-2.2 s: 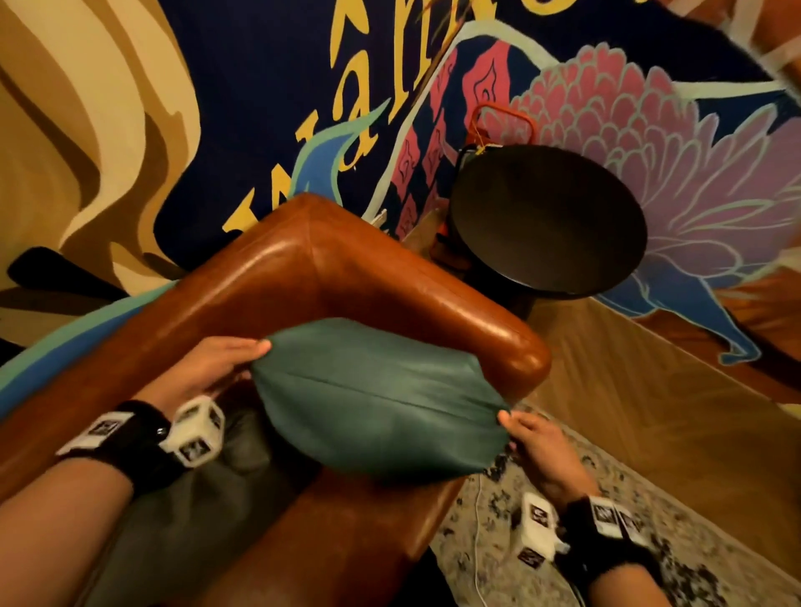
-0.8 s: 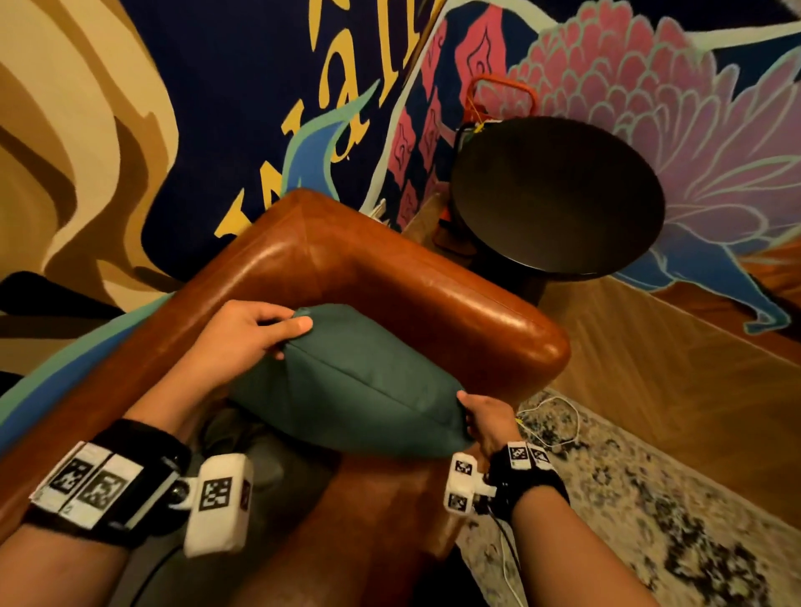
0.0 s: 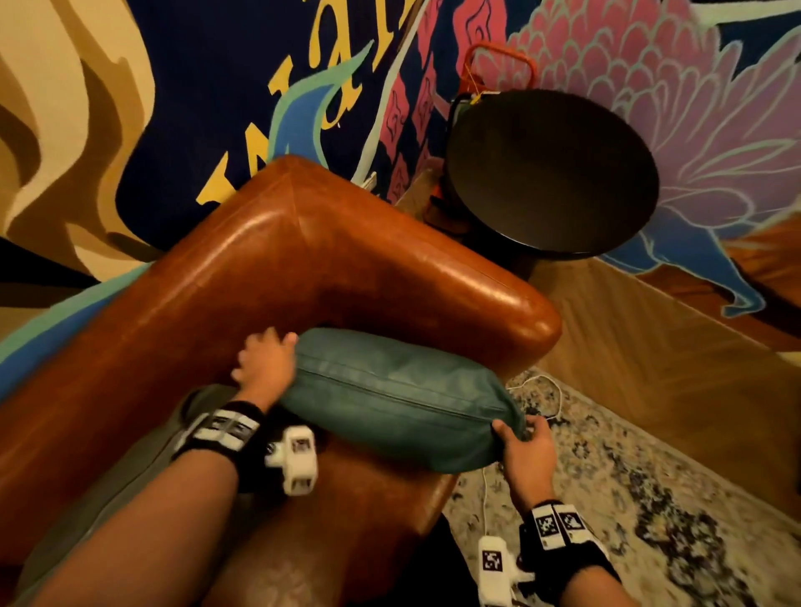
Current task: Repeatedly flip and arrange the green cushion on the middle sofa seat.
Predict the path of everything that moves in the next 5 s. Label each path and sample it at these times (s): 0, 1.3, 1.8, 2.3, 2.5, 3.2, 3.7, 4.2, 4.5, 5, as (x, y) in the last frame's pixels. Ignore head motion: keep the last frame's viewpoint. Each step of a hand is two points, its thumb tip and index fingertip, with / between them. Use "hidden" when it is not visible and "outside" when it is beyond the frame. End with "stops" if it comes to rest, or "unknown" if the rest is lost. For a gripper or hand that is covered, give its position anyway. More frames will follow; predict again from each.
green cushion: (398, 398) (429, 428) (433, 420) (375, 384) (379, 387) (369, 362) (385, 370) (395, 364) (369, 397) (352, 402)
left hand: (302, 340)/(285, 343) (338, 386)/(342, 391) (333, 356)/(330, 371) (302, 341)/(290, 326) (302, 342)/(275, 348) (277, 315)/(272, 300) (315, 308)/(297, 291) (285, 284)/(273, 307) (310, 343)/(318, 311) (256, 341)/(261, 336)
right hand: (493, 419)/(504, 424) (500, 397)/(491, 412) (528, 396)/(532, 430) (459, 410)/(470, 430) (473, 404)/(480, 422) (460, 383)/(464, 391) (457, 405)/(475, 410) (500, 367)/(513, 388) (349, 313)/(351, 312) (412, 340)/(403, 331)

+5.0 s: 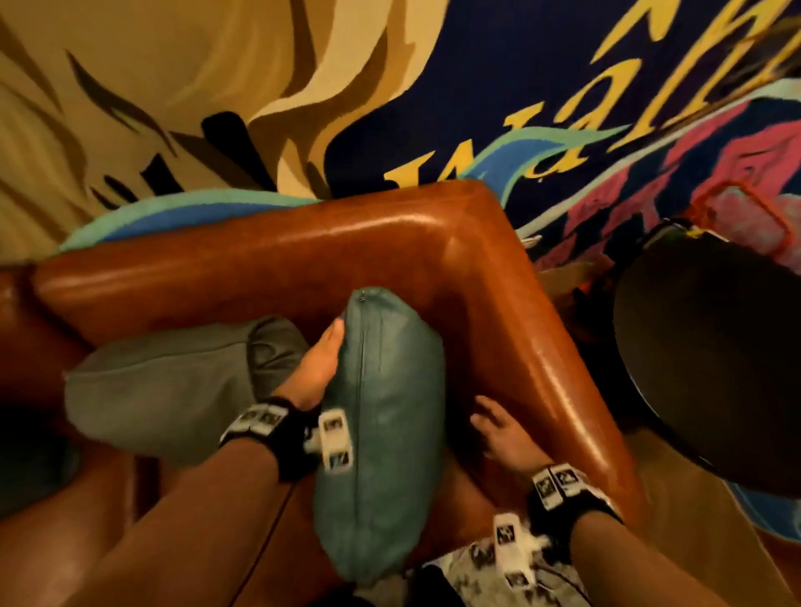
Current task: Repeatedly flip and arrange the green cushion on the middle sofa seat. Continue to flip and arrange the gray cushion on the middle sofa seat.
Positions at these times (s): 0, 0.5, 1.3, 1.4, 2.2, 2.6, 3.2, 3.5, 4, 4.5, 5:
green cushion: (382, 428) (396, 386) (409, 397) (415, 404) (413, 394) (416, 379) (425, 389) (418, 379) (419, 388) (410, 401) (410, 401)
gray cushion: (182, 386) (182, 386) (182, 386) (182, 386) (182, 386) (182, 386) (182, 386) (182, 386) (182, 386) (217, 389) (222, 404)
left hand: (348, 318)/(354, 314) (349, 409)/(346, 404) (361, 379)/(380, 391) (371, 379)/(366, 382) (397, 293)/(389, 284) (383, 280)/(381, 278) (405, 275)/(401, 284) (397, 270)/(393, 277) (396, 270)/(393, 274) (158, 349)/(154, 339) (76, 385)/(82, 392)
right hand: (472, 416)/(470, 400) (449, 397)/(445, 379) (429, 397)/(422, 396) (438, 389)/(439, 375) (440, 458)/(475, 475) (474, 475)/(474, 494) (488, 491)/(512, 492) (453, 460)/(496, 457) (488, 500)/(486, 501) (278, 354)/(265, 343) (269, 374)/(271, 371)

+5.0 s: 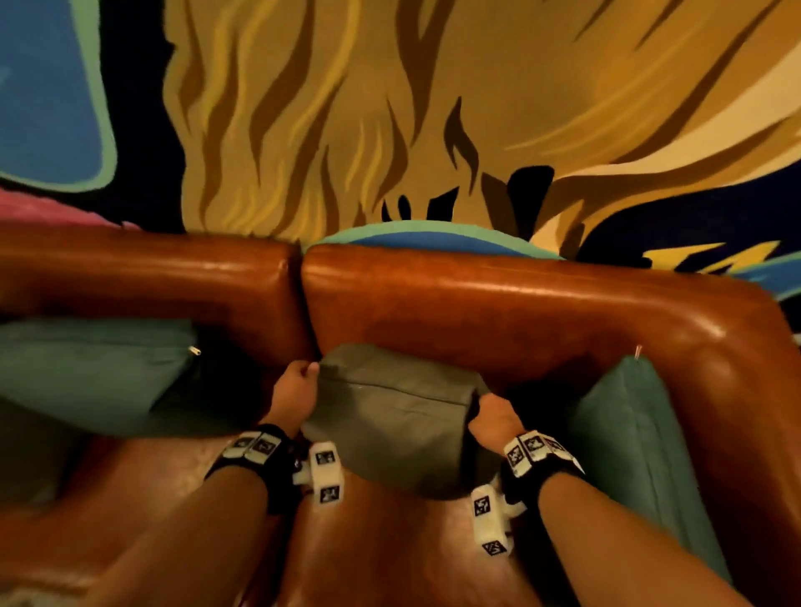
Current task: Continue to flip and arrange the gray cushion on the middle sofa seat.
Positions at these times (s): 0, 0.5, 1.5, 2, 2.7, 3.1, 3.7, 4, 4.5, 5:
gray cushion: (394, 419) (436, 433) (408, 451) (429, 488) (435, 494) (421, 468) (423, 447) (400, 444) (399, 437) (384, 447)
left hand: (313, 367)/(308, 371) (340, 396)/(342, 401) (281, 340)/(288, 346) (264, 321)/(270, 352) (302, 385)/(300, 382) (269, 406)/(267, 414) (303, 434)/(309, 431) (300, 417)/(307, 428) (270, 415)/(269, 419) (305, 435)/(296, 442)
right hand: (472, 422)/(469, 417) (538, 425)/(533, 415) (559, 407)/(555, 386) (589, 369)/(587, 397) (556, 416)/(565, 405) (565, 433)/(573, 419) (323, 480)/(321, 427) (511, 413)/(542, 410) (510, 402)/(540, 399) (473, 413)/(496, 393)

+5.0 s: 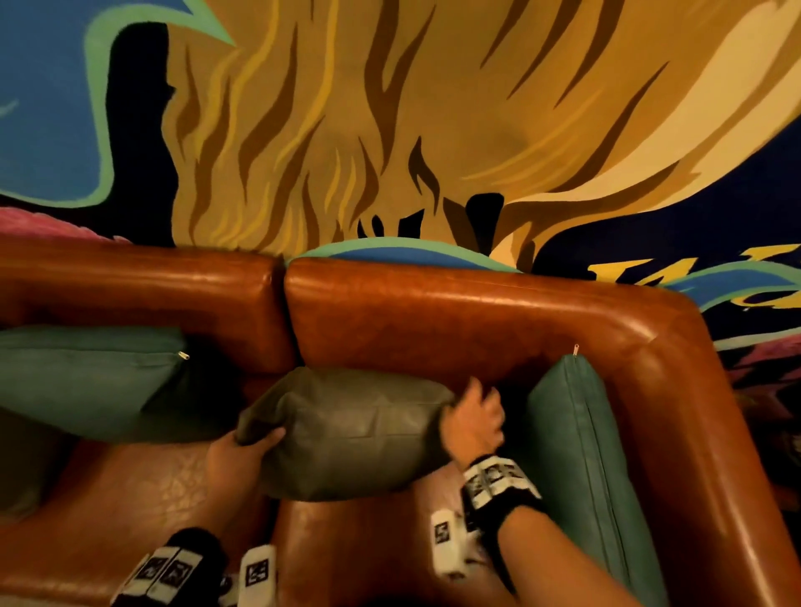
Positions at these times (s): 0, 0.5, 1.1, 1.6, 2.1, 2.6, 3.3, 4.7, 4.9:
gray cushion: (354, 432) (391, 446) (392, 449) (397, 447) (400, 455) (399, 456) (297, 433) (363, 436) (370, 439)
left hand: (286, 427)/(278, 434) (282, 418)/(271, 439) (307, 428)/(297, 437) (289, 421)/(274, 440) (306, 427)/(295, 440) (308, 436)/(301, 450) (434, 445)/(432, 429) (310, 400)/(310, 392) (283, 428)/(292, 416)
right hand: (437, 407)/(458, 389) (496, 382)/(507, 400) (484, 396)/(503, 381) (498, 418)/(513, 423) (494, 418)/(510, 408) (489, 408)/(501, 422) (421, 431)/(423, 425) (417, 402)/(423, 410) (435, 417)/(433, 421)

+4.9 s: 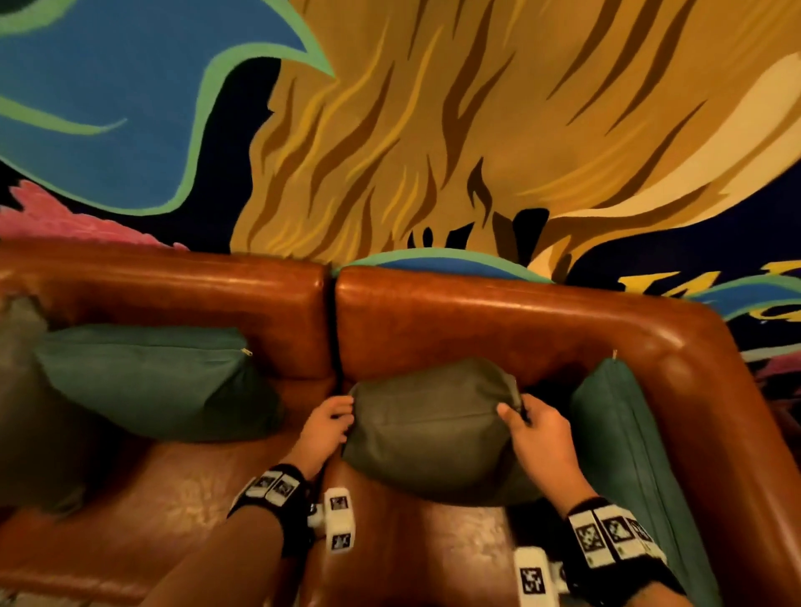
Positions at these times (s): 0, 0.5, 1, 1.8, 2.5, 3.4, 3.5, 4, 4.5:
gray cushion: (433, 429) (453, 413) (440, 424) (425, 428) (420, 425) (418, 409) (414, 408) (444, 418) (410, 406)
left hand: (341, 421)/(350, 410) (342, 373)/(348, 368) (347, 392)/(346, 383) (304, 356)/(309, 339) (362, 360)/(341, 373) (344, 373)/(338, 376) (330, 365)/(330, 374) (352, 374)/(347, 378) (438, 493)/(441, 495)
right hand: (501, 405)/(499, 409) (559, 402)/(553, 408) (538, 431)/(538, 438) (525, 431)/(527, 440) (510, 421)/(509, 433) (513, 423)/(528, 422) (509, 419)/(512, 424) (548, 426)/(564, 426) (441, 368)/(448, 370)

